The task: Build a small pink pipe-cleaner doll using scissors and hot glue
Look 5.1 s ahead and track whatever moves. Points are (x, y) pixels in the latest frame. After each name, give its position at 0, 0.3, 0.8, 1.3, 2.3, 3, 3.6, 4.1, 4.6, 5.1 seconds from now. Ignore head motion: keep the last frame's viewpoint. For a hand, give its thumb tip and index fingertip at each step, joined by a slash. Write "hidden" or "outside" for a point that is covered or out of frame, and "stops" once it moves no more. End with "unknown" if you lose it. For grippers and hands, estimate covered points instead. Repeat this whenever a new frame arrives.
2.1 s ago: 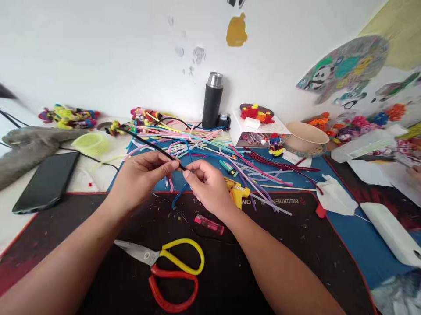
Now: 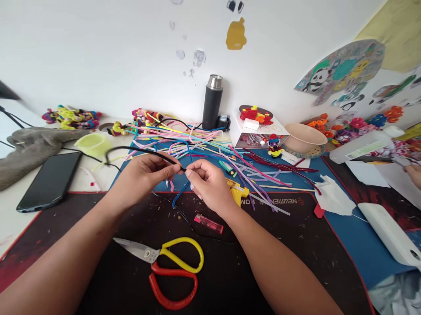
black pipe cleaner: (141, 150) (144, 150) (142, 151) (151, 141) (130, 143) (123, 141) (121, 144) (125, 146) (129, 146) (125, 143)
red lighter: (209, 224) (209, 224) (209, 224) (209, 224) (209, 224) (209, 224) (209, 224) (204, 222) (196, 219) (180, 174)
left hand: (185, 167)/(180, 168) (185, 166)/(179, 168) (189, 168)/(182, 171) (184, 169)/(179, 174) (182, 165)/(173, 169) (175, 159)/(172, 159) (175, 159)/(173, 161) (176, 161)/(173, 162) (177, 161)/(172, 165) (165, 150)/(164, 153)
right hand: (184, 170)/(187, 174) (185, 163)/(190, 170) (182, 167)/(188, 171) (185, 175)/(186, 176) (183, 174)/(186, 179) (158, 277)/(163, 249) (198, 222)/(198, 212) (199, 221)/(205, 220) (185, 206)/(194, 210) (167, 158)/(175, 169)

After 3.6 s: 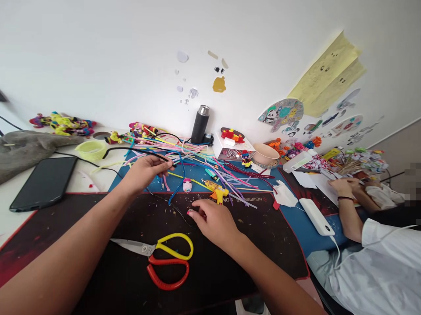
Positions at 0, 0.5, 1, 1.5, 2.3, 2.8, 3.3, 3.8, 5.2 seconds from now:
black pipe cleaner: (137, 150) (140, 151) (144, 151) (141, 149) (148, 153) (155, 155) (159, 155) (158, 155) (153, 155)
red lighter: (191, 212) (194, 215) (190, 209) (182, 173) (183, 174) (184, 174) (184, 174) (184, 174) (186, 171)
left hand: (178, 162)/(172, 166) (179, 163)/(172, 166) (179, 164)/(172, 168) (172, 155)/(167, 159) (177, 160)/(171, 163) (184, 165)/(176, 166) (186, 165)/(175, 171) (186, 164)/(175, 172) (184, 166)/(176, 167)
right hand: (190, 213)/(190, 207) (190, 216)/(195, 215) (182, 200)/(188, 204) (175, 160)/(176, 170) (178, 166)/(184, 186) (175, 171)/(183, 187) (177, 173)/(183, 186) (176, 175)/(182, 186) (176, 170)/(181, 181)

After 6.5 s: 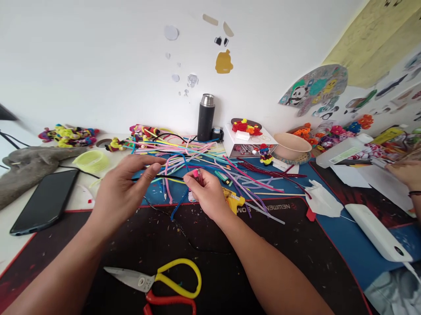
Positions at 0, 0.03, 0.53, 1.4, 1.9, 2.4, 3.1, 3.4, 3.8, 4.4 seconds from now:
black pipe cleaner: (155, 177) (157, 177) (147, 181) (155, 180) (157, 181) (148, 174) (136, 173) (138, 174) (129, 176) (129, 171)
scissors with red and yellow handles: (152, 285) (152, 285) (152, 285) (152, 285) (152, 285) (152, 285) (152, 285) (152, 285) (153, 284) (166, 271)
red lighter: (195, 175) (195, 175) (200, 170) (194, 174) (195, 174) (174, 199) (144, 234) (150, 234) (159, 234) (159, 234)
left hand: (161, 164)/(162, 166) (163, 166)/(165, 168) (174, 176)/(166, 188) (177, 174)/(165, 191) (177, 175)/(165, 191) (169, 171)/(161, 182) (160, 164)/(157, 173) (160, 165)/(157, 171) (150, 160)/(147, 171) (149, 160)/(147, 170)

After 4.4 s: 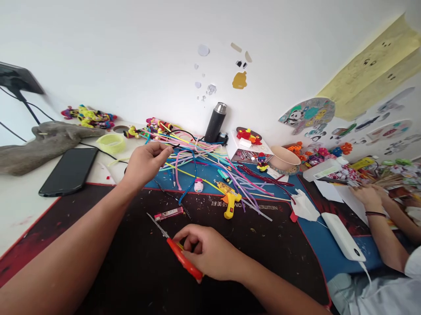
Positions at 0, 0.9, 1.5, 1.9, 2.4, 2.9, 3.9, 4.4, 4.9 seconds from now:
black pipe cleaner: (155, 156) (157, 154) (164, 161) (169, 164) (171, 167) (172, 168) (150, 176) stops
scissors with red and yellow handles: (172, 244) (201, 189) (198, 188) (199, 188) (198, 189) (199, 189) (209, 212) (207, 210) (206, 209)
left hand: (173, 149)/(168, 158) (175, 149)/(170, 159) (180, 155)/(173, 167) (185, 160)/(175, 171) (186, 164)/(178, 175) (186, 166)/(178, 176) (195, 194)/(190, 202) (190, 197)/(184, 205) (191, 198)/(184, 205)
right hand: (173, 263)/(171, 246) (220, 184)/(189, 191) (200, 185)/(185, 188) (198, 185)/(186, 189) (192, 190)/(186, 191) (193, 188)/(187, 191) (208, 207)/(201, 222) (205, 204)/(200, 221) (204, 203)/(200, 221)

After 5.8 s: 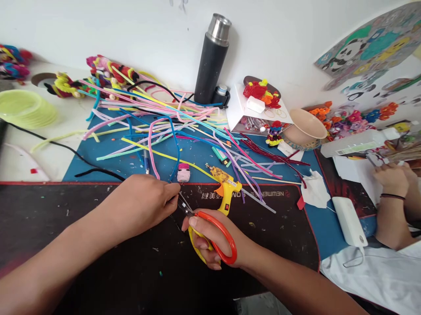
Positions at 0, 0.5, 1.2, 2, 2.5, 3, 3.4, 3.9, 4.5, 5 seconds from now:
black pipe cleaner: (112, 173) (113, 174) (149, 180) (110, 175) (119, 174) (126, 174) (124, 175) (116, 176) (146, 177) (116, 157)
scissors with red and yellow handles: (191, 216) (192, 216) (202, 211) (177, 258) (167, 256) (167, 256) (167, 256) (167, 256) (165, 266) (172, 264)
left hand: (173, 195)/(165, 202) (174, 194)/(165, 202) (170, 180)/(164, 185) (172, 189)/(181, 187) unknown
right hand: (185, 216)/(183, 231) (184, 223)/(184, 230) (201, 218)/(188, 222) (182, 284)/(172, 251) (181, 273)/(167, 245) (181, 274)/(167, 243) (182, 270)/(167, 243) (181, 270)/(167, 242) (156, 295)/(160, 266) (165, 169)/(170, 169)

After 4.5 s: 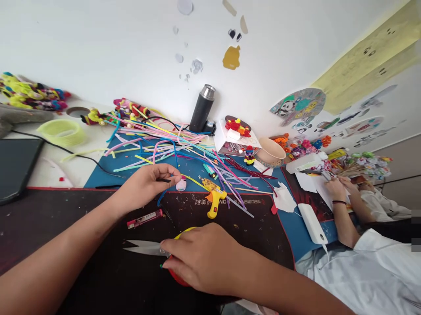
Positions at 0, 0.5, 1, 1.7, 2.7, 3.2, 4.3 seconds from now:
black pipe cleaner: (159, 179) (145, 164) (148, 164) (157, 170) (160, 171) stops
left hand: (182, 182)/(179, 182) (175, 160)/(165, 170) (178, 164)/(161, 176) (186, 169)/(171, 179) (187, 171)/(177, 178) (187, 176)/(179, 177) (188, 174)/(179, 178)
right hand: (163, 268)/(164, 252) (175, 172)/(175, 175) (178, 171)/(178, 171) (182, 174)/(178, 175) (184, 171)/(182, 172) (183, 172)/(185, 175) (181, 173)/(184, 177)

